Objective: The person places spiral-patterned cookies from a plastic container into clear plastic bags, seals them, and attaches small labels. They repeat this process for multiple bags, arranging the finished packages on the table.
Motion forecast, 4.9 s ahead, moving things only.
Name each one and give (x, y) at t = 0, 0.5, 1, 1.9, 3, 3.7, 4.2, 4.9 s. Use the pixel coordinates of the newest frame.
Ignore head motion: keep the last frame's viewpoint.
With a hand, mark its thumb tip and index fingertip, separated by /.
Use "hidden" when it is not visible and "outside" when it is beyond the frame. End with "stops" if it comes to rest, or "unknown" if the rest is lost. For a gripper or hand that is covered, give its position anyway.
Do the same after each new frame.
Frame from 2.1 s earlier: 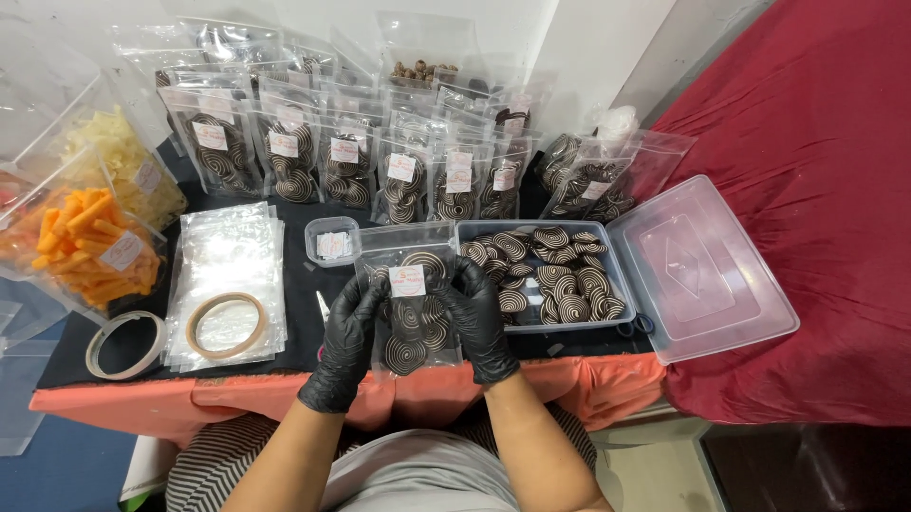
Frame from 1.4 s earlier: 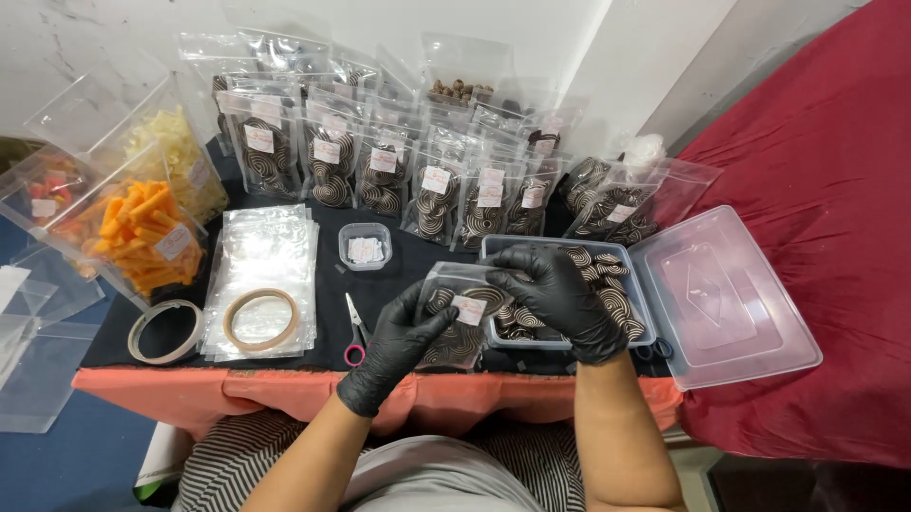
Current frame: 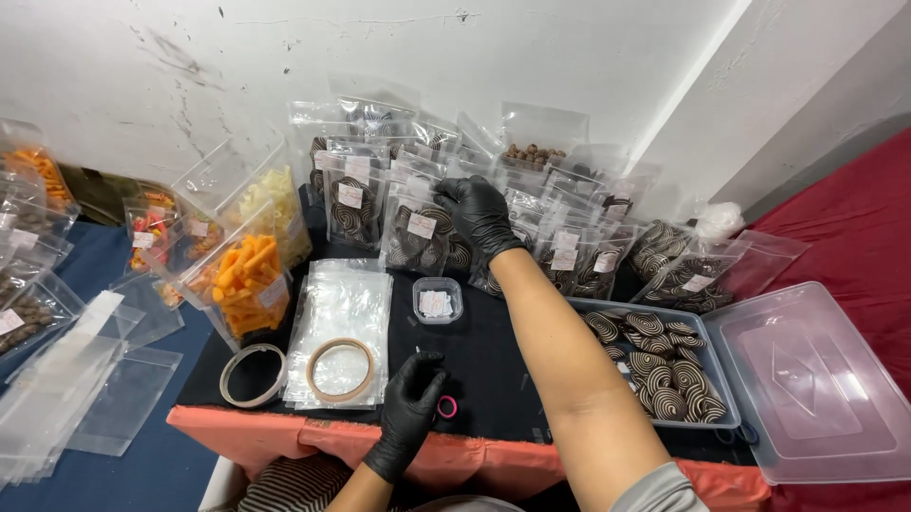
unlabeled clear zip bag: (342, 330) (342, 330) (342, 330) (340, 322) (519, 319) (525, 355) (520, 355) (543, 371)
left hand: (443, 375)/(439, 358) (443, 375)/(440, 359) (441, 374)/(437, 358) (439, 374)/(436, 356) (440, 362)/(432, 348) (526, 364)/(516, 355) (520, 365)/(516, 358) (555, 388)/(555, 408)
right hand: (435, 197)/(435, 186) (442, 196)/(437, 170) (365, 294)/(358, 254) (362, 261)/(364, 256) (584, 305)/(581, 308) (528, 390)/(538, 376) (532, 389)/(543, 377) (568, 402)/(559, 369)

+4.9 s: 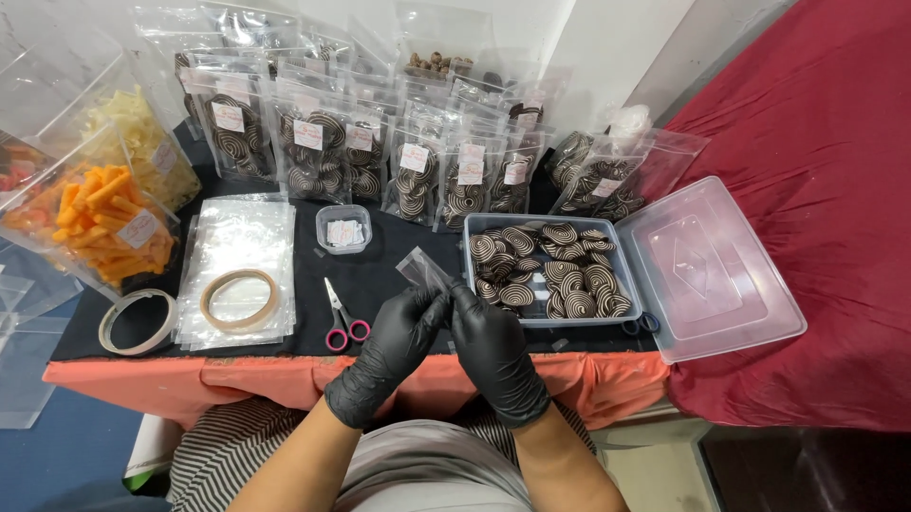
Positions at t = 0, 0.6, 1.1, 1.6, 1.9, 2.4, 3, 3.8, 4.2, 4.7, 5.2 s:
unlabeled clear zip bag: (431, 280) (453, 291) (429, 289) (438, 285) (445, 289) (460, 298) (455, 295) (446, 307) (418, 299) (433, 281) (437, 269)
spiral cookie: hidden hidden hidden hidden hidden hidden hidden hidden hidden (529, 266) (528, 246)
left hand: (443, 296)/(448, 315) (459, 330)/(433, 345) (444, 286)/(470, 292) (459, 293)/(450, 262) (453, 282)/(438, 267) (375, 259)/(377, 253) (383, 283)/(362, 235) (405, 349)/(428, 255) (447, 344)/(467, 280) (471, 306)/(426, 237) (478, 307)/(432, 233)
right hand: (460, 309)/(449, 278) (496, 293)/(485, 267) (452, 314)/(460, 283) (490, 338)/(472, 319) (464, 322)/(472, 288) (488, 322)/(490, 283) (469, 327)/(462, 293) (481, 314)/(468, 292) (464, 316)/(451, 302) (531, 273)/(527, 259) (538, 242)/(544, 228)

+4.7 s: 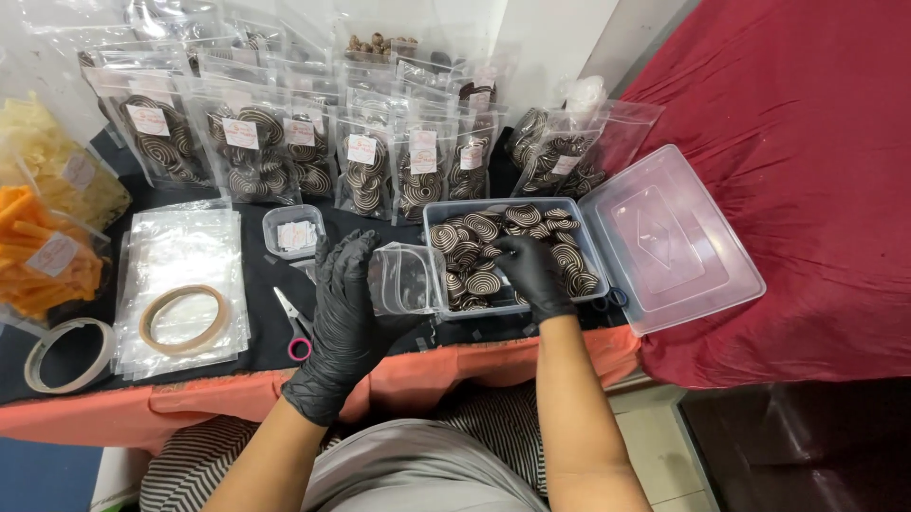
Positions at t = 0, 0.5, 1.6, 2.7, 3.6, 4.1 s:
unlabeled clear zip bag: (386, 280) (389, 268) (390, 271) (431, 258) stops
spiral cookie: (494, 252) (486, 233) (391, 302) (387, 284) (377, 277) (384, 275)
spiral cookie: hidden hidden (497, 241) (457, 258) (432, 268) (425, 269)
left hand: (430, 302)/(374, 234) (437, 303)/(381, 230) (435, 323)/(365, 228) (392, 290)/(386, 270) (386, 281)/(378, 261) (370, 272)/(371, 266)
right hand: (496, 259)/(491, 244) (495, 229)/(501, 213) (493, 248)/(497, 241) (482, 256)/(484, 252) (459, 261)/(460, 260) (484, 258)/(476, 266)

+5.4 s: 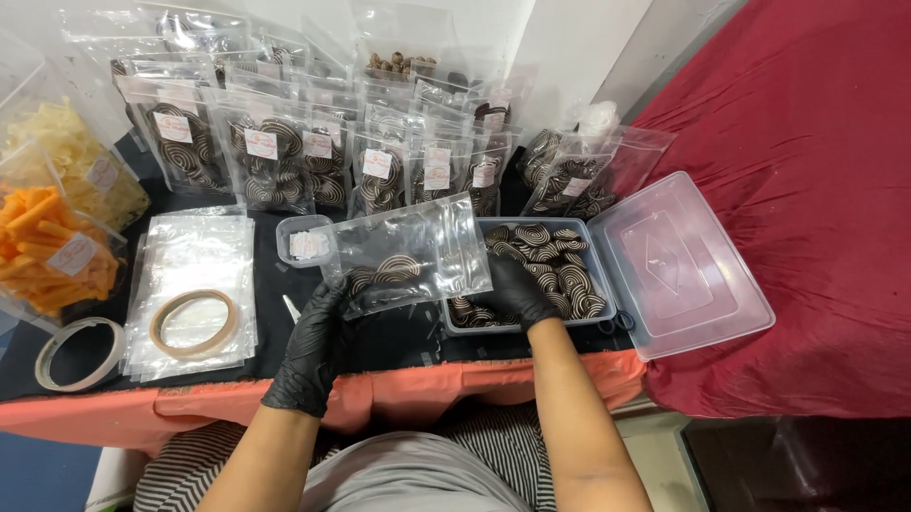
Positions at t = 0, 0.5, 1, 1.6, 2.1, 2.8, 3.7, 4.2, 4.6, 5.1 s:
unlabeled clear zip bag: (406, 257) (419, 266) (436, 282) (440, 297) (479, 277) (447, 317) (448, 292) (420, 276) (427, 271) (422, 292)
spiral cookie: (360, 279) (375, 288) (396, 301) (391, 310) (435, 319) (413, 336) (387, 315) (371, 303) (379, 302) (376, 317)
spiral cookie: (399, 269) (415, 278) (430, 300) (428, 317) (465, 306) (445, 328) (428, 334) (414, 302) (425, 294) (419, 312)
spiral cookie: hidden (514, 253) (456, 270) (424, 290) (449, 282) (428, 312) (407, 296) (394, 287) (399, 284) (397, 298)
left hand: (353, 278)/(350, 267) (364, 286)/(366, 281) (385, 297)/(384, 289) (379, 303)/(381, 298) (420, 329)/(426, 317) (420, 344)/(422, 333) (404, 337)/(413, 291) (395, 295)/(393, 287) (397, 300)/(394, 280) (400, 303)/(397, 282)
right hand: (460, 303)/(478, 270) (522, 264)/(536, 240) (485, 271)/(493, 273) (484, 309)/(499, 332) (535, 266)/(520, 254) (492, 316)/(455, 296) (496, 283)/(468, 283) (483, 251)/(472, 242) (479, 244)/(468, 234) (464, 302)/(433, 306)

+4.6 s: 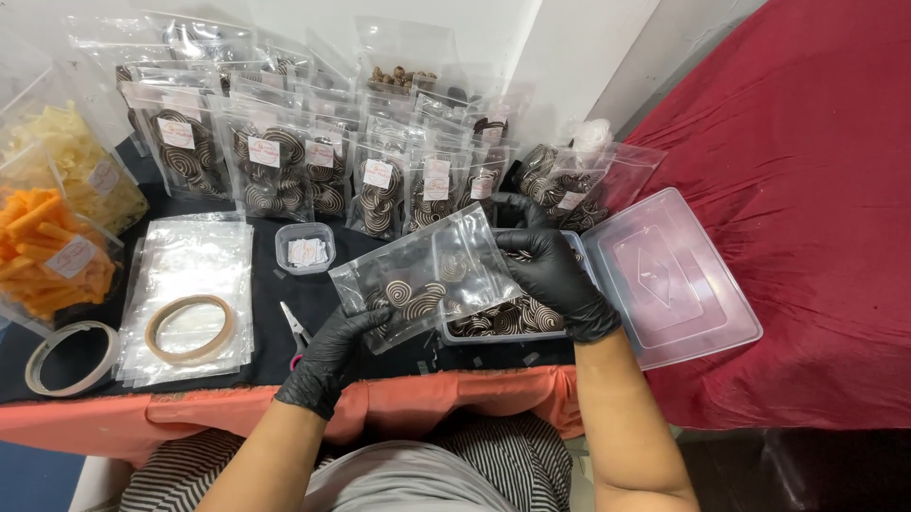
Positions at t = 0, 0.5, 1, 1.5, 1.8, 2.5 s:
unlabeled clear zip bag: (426, 279) (421, 300) (394, 275) (398, 280) (400, 279) (416, 307)
spiral cookie: (377, 309) (375, 324) (344, 305) (348, 307) (353, 305) (367, 337)
spiral cookie: (423, 302) (418, 320) (386, 295) (392, 300) (399, 297) (410, 325)
spiral cookie: (397, 292) (396, 305) (360, 288) (366, 294) (375, 291) (390, 308)
spiral cookie: hidden hidden hidden hidden (496, 241) (418, 294)
left hand: (394, 308)/(391, 287) (399, 310)/(394, 289) (355, 299)/(353, 282) (360, 303)/(360, 286) (370, 300)/(367, 288) (385, 319)/(387, 308)
right hand: (478, 253)/(468, 243) (463, 309)/(433, 314) (440, 291)/(436, 269) (470, 285)/(468, 257) (513, 240)/(522, 220) (461, 303)/(462, 301)

